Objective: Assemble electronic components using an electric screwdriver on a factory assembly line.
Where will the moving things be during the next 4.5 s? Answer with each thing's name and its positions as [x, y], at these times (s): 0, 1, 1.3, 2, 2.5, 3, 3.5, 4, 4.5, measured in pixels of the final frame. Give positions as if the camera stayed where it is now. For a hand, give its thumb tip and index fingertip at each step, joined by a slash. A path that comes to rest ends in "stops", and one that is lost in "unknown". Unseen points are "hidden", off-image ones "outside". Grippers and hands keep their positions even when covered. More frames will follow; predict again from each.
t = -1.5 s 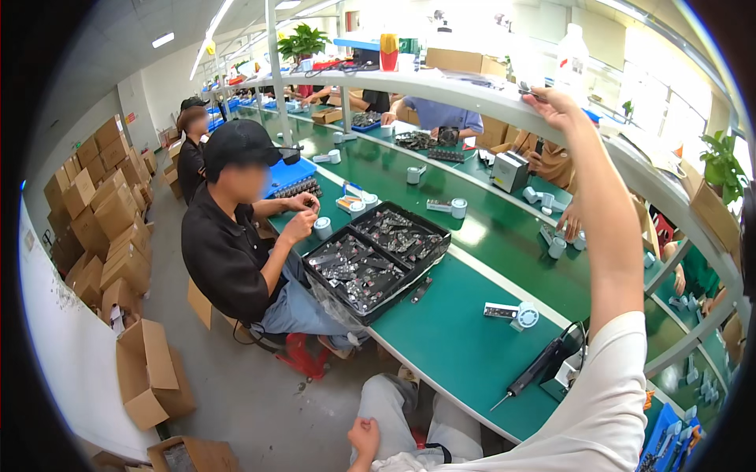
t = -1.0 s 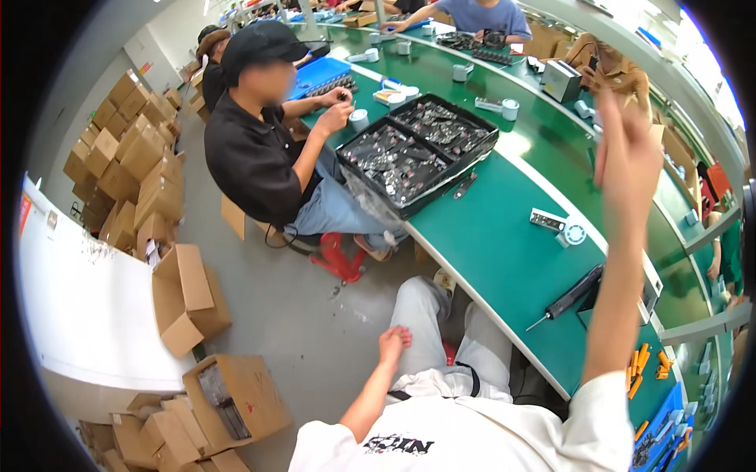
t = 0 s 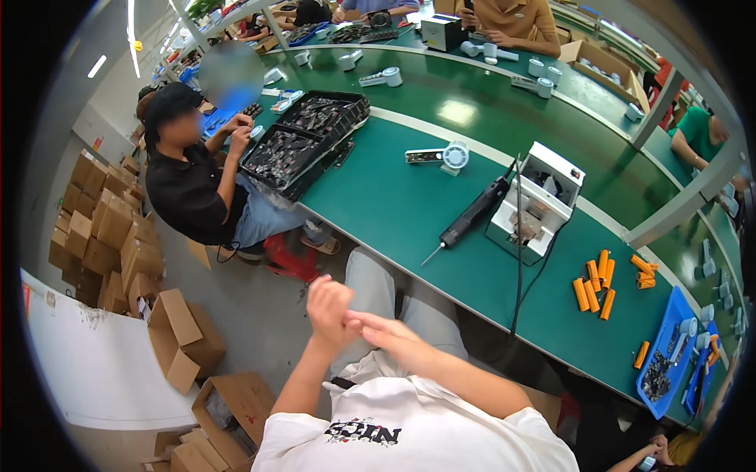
black electric screwdriver: [475, 212] [475, 212] [475, 212] [479, 204] [597, 340] [524, 455] [492, 445] [527, 431] [564, 410]
light blue handheld fan with open handle: [385, 78] [393, 84] [395, 85] [391, 173] [451, 227] [449, 234] stops
left hand: [363, 318]/[352, 294] [376, 83]/[378, 79] [384, 86]/[384, 83] [378, 182]/[372, 179] [446, 242]/[432, 235] [415, 214]/[420, 207] [395, 171]/[400, 156] [395, 191]/[403, 185] [419, 275]/[438, 246]
right hand: [365, 321]/[343, 322] [464, 250]/[486, 240] [455, 250]/[490, 235] [455, 230]/[477, 229] [568, 327]/[599, 309] outside/[565, 447] [535, 458]/[530, 441] [544, 441]/[538, 414] [590, 447]/[605, 374]

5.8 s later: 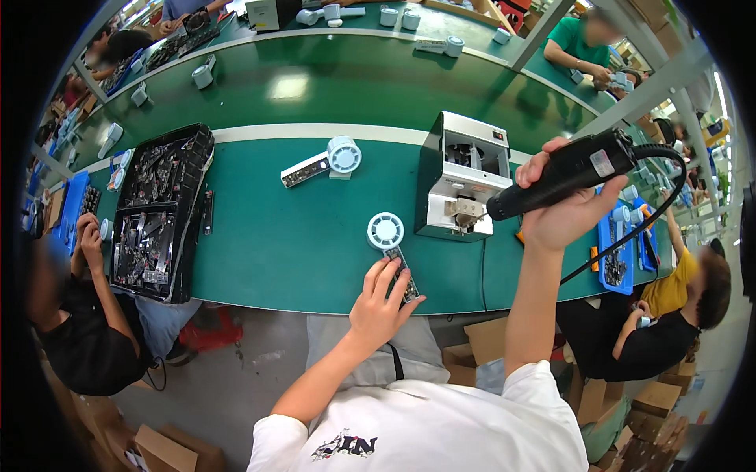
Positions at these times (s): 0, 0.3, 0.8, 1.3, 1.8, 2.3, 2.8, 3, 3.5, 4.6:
black electric screwdriver: [562, 176] [534, 173] [516, 220] [465, 205] [458, 215] [503, 209] [534, 179] [533, 215] [507, 277] [567, 227]
right hand: [630, 183]/[554, 145] [594, 174]/[515, 154] [605, 246]/[507, 170] [544, 212]/[451, 171] [520, 242]/[435, 195] [584, 228]/[479, 169] [599, 183]/[518, 154] [605, 230]/[519, 186] [581, 307]/[500, 247] [637, 265]/[568, 187]

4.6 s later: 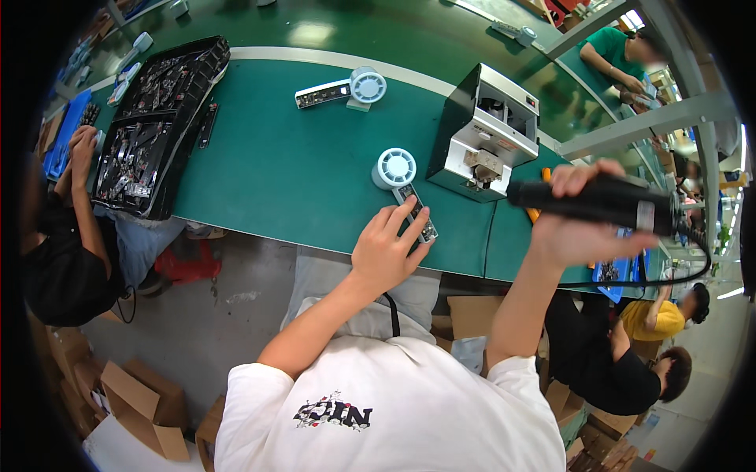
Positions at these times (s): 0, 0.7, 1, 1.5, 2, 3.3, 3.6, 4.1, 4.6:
black electric screwdriver: [594, 202] [551, 224] [540, 235] [527, 240] [593, 180] [489, 157] [491, 158] [486, 161] [468, 177]
right hand: [654, 258]/[603, 161] [618, 261]/[551, 188] [603, 277]/[538, 199] [572, 296]/[513, 212] [656, 221]/[592, 140] [565, 181]/[468, 126] [569, 188]/[470, 127] [562, 191]/[464, 131] [511, 211]/[435, 143]

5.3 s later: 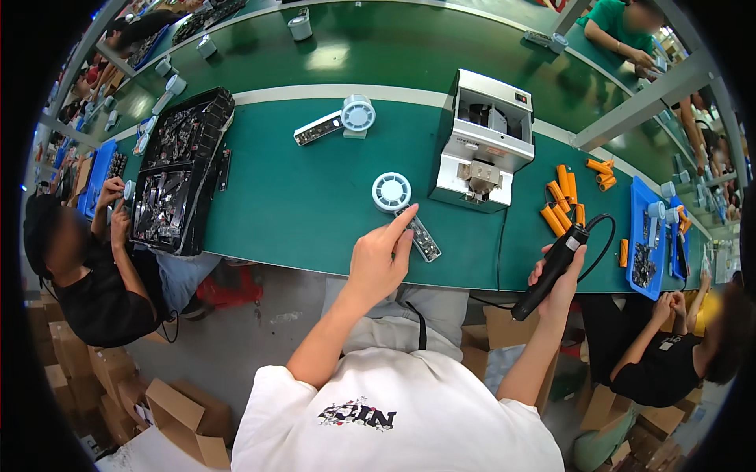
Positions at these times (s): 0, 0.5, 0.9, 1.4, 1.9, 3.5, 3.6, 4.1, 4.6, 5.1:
light blue handheld fan with open handle: [340, 120] [340, 120] [345, 115] [450, 31] [480, 34] [446, 36] stops
left hand: [406, 235]/[413, 210] [390, 204]/[373, 221] [335, 129]/[339, 108] [435, 36]/[437, 31] [464, 47]/[466, 33] [424, 222]/[390, 168] [423, 222]/[383, 168] stops
right hand: [586, 245]/[547, 250] [575, 249]/[540, 255] [572, 248]/[536, 254] [565, 254]/[529, 261] [575, 260]/[542, 263] [578, 246]/[548, 252] [578, 245]/[547, 251] [589, 451]/[571, 446] [583, 446]/[568, 440] [573, 448]/[563, 439]

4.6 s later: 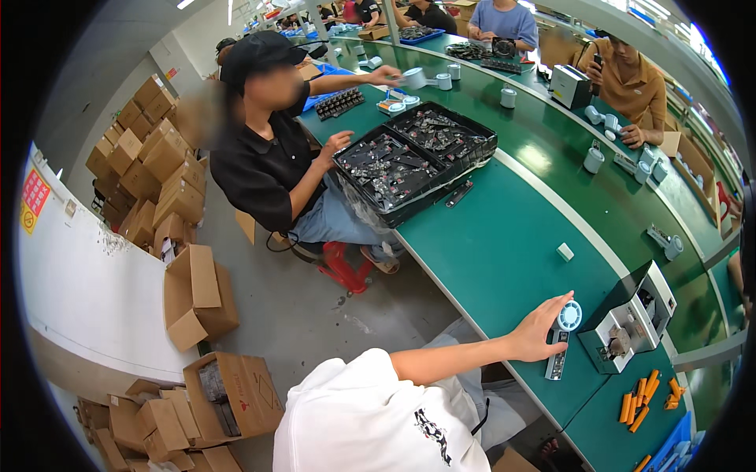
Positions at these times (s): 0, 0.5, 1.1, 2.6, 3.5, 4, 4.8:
black electric screwdriver: hidden hidden hidden outside [591, 444] stops
left hand: [562, 345]/[572, 290] [562, 346]/[571, 289] [563, 347]/[575, 291] [564, 351]/[580, 298] [558, 351]/[576, 299] [557, 350]/[575, 301] [555, 354]/[575, 309]

